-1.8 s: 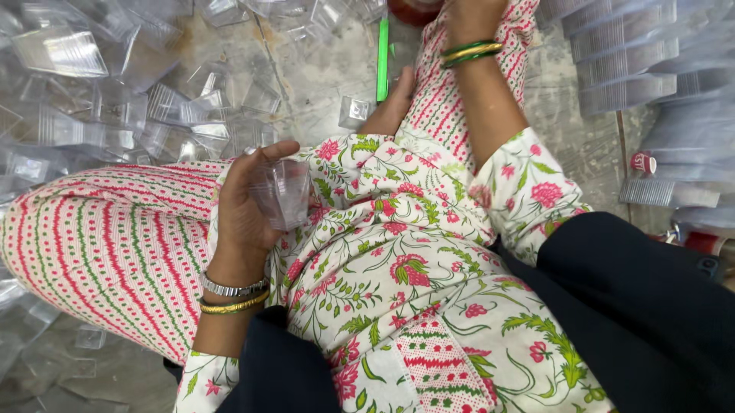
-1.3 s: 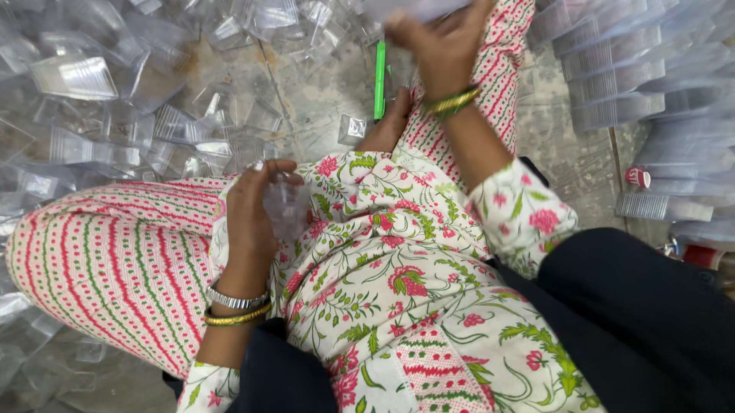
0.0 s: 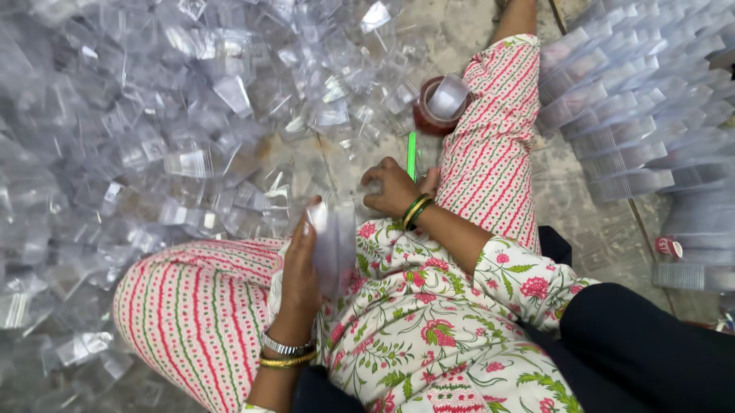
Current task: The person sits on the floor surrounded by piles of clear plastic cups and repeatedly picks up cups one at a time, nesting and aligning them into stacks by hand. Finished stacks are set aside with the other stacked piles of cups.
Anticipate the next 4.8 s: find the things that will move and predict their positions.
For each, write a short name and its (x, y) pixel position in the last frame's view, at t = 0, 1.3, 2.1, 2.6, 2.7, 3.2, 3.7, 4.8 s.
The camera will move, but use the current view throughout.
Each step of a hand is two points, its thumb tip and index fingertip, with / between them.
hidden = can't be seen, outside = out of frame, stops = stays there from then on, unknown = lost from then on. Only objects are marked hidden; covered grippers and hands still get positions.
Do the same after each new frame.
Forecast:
tall stack of clear plastic cups: (333, 247) (321, 248) (328, 233) (351, 210) (348, 212) (367, 217) (367, 217) (360, 227)
left hand: (311, 227)/(318, 200) (284, 218)/(325, 205) (292, 219)/(344, 215) (327, 224)/(345, 203) (334, 227)/(346, 207) (344, 238)/(341, 210) (344, 235)/(346, 210) (328, 238)/(352, 238)
right hand: (369, 203)/(365, 181) (344, 307)/(327, 195) (353, 291)/(345, 185) (362, 265)/(374, 176) (360, 265)/(377, 166) (382, 241)/(368, 166) (382, 237)/(368, 165) (366, 242)/(371, 166)

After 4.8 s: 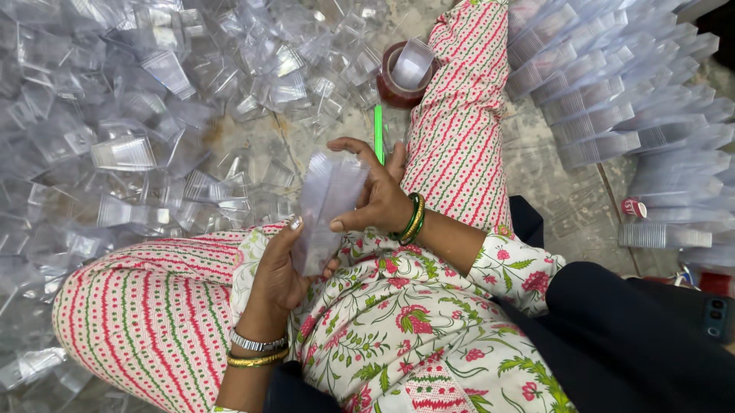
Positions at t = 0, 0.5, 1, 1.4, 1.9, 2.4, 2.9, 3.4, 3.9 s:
tall stack of clear plastic cups: (330, 209) (434, 50) (430, 37) (317, 186) (302, 228) (293, 228) (307, 219) (305, 211) (303, 219)
left hand: (297, 223)/(323, 221) (282, 221)/(309, 212) (295, 222)/(307, 208) (308, 223)/(283, 190) (294, 235)/(296, 210) (285, 226)/(287, 205) (284, 212)/(295, 202) (281, 203)/(301, 210) (267, 206)/(303, 202)
right hand: (337, 224)/(336, 143) (414, 67)/(478, 23) (415, 57)/outside (324, 202)/(331, 133) (348, 140)/(340, 94) (340, 151)/(332, 141) (343, 139)/(335, 133) (349, 140)/(347, 128) (315, 194)/(296, 173)

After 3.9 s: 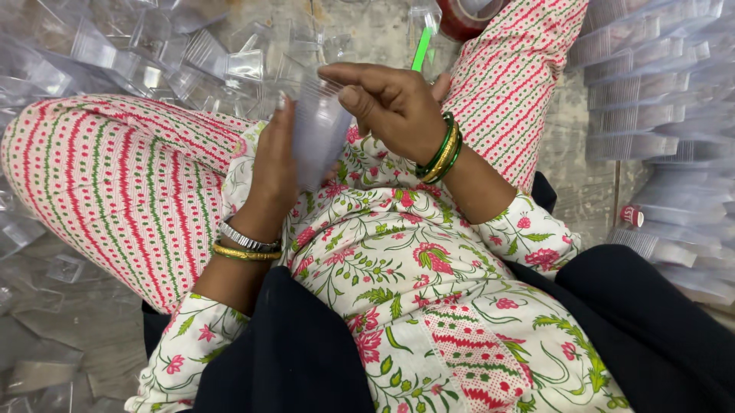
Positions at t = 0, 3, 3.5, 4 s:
left hand: (283, 102)/(320, 112) (265, 114)/(288, 104) (277, 113)/(312, 113) (307, 137)/(317, 121)
right hand: (343, 102)/(327, 72) (653, 92)/(664, 99) (409, 91)/(422, 57) unknown

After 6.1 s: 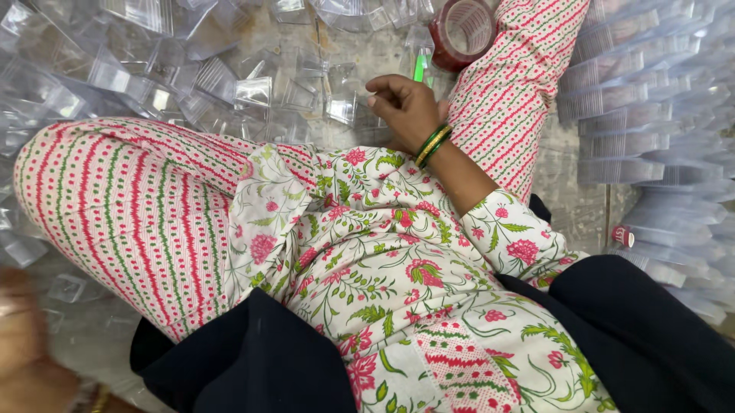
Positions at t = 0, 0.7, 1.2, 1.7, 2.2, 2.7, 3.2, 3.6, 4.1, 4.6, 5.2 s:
short stack of clear plastic cups: hidden (218, 109) (264, 108) (284, 118) (281, 88) (185, 63) (305, 109) (313, 90) (314, 90) (302, 91) (258, 73)
left hand: outside (187, 70)/(192, 69) (288, 113)/(269, 77) (315, 138)/(290, 92) (294, 83)/(284, 62) (141, 36)/(160, 44) (317, 97)/(303, 87) (329, 99)/(325, 59) (322, 97)/(325, 61) (313, 90)/(302, 64) (243, 28)/(239, 36)
right hand: (371, 104)/(370, 91) (339, 105)/(323, 85) (358, 97)/(336, 66) (342, 87)/(340, 83) (311, 71)/(298, 71) (272, 94)/(248, 69) (339, 83)/(343, 61) (350, 85)/(342, 78) (355, 83)/(343, 78) (378, 57)/(368, 50) (334, 116)/(320, 97)

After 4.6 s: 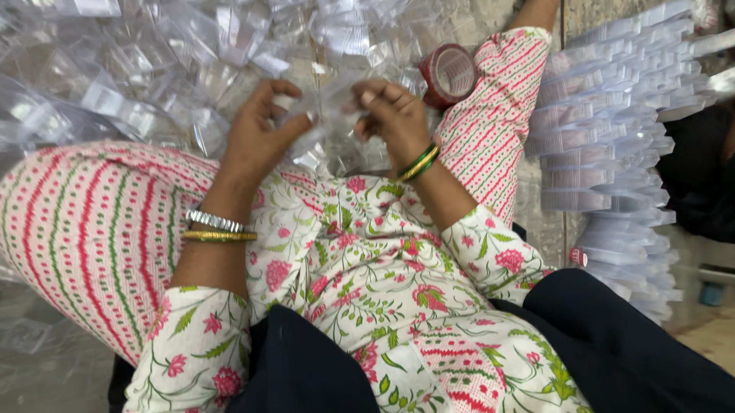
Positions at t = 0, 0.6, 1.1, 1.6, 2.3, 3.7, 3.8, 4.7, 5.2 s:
short stack of clear plastic cups: (296, 124) (256, 105) (302, 143) (273, 131) (244, 104) (300, 154) (297, 153) (261, 138) (264, 141)
left hand: (308, 124)/(297, 98) (245, 64)/(238, 70) (316, 156)/(296, 113) (274, 92)/(274, 95) (219, 64)/(216, 73) (317, 140)/(322, 128) (318, 143)/(322, 122) (270, 103)/(264, 95) (273, 103)/(267, 97)
right hand: (368, 97)/(358, 90) (323, 147)/(311, 129) (327, 132)/(329, 122) (347, 31)/(352, 19) (348, 104)/(347, 92) (346, 117)/(347, 81) (345, 116)/(346, 85) (473, 51)/(477, 51) (325, 51)/(327, 42)

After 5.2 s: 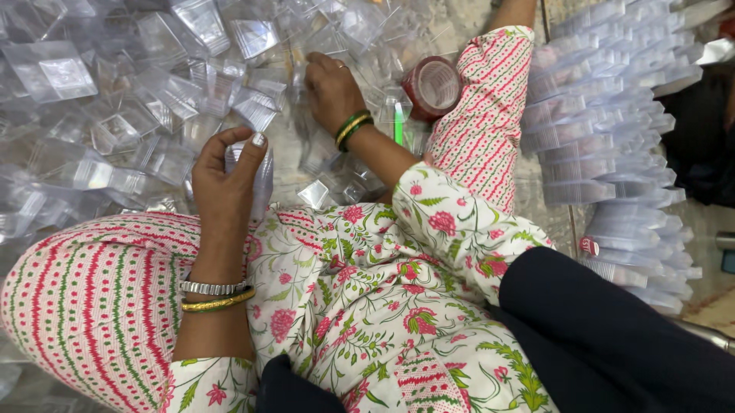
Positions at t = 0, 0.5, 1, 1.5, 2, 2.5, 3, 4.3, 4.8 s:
short stack of clear plastic cups: (255, 178) (260, 176) (255, 179) (280, 172) (255, 169) (267, 170) (299, 167) (282, 181) (276, 181)
clear plastic cup: hidden hidden (363, 100) (313, 144) hidden hidden hidden hidden hidden
left hand: (258, 140)/(252, 134) (265, 140)/(256, 135) (259, 144)/(251, 137) (302, 175)/(282, 135) (224, 128)/(242, 119) (257, 129)/(261, 129) (307, 164)/(296, 123) (294, 149)/(275, 133) (280, 146)/(271, 137)
right hand: (304, 78)/(304, 70) (352, 97)/(358, 81) (363, 83)/(363, 71) (325, 130)/(316, 121) (341, 126)/(340, 114) (322, 149)/(321, 131) (327, 137)/(313, 133) (360, 98)/(350, 90) (403, 120)/(404, 114)

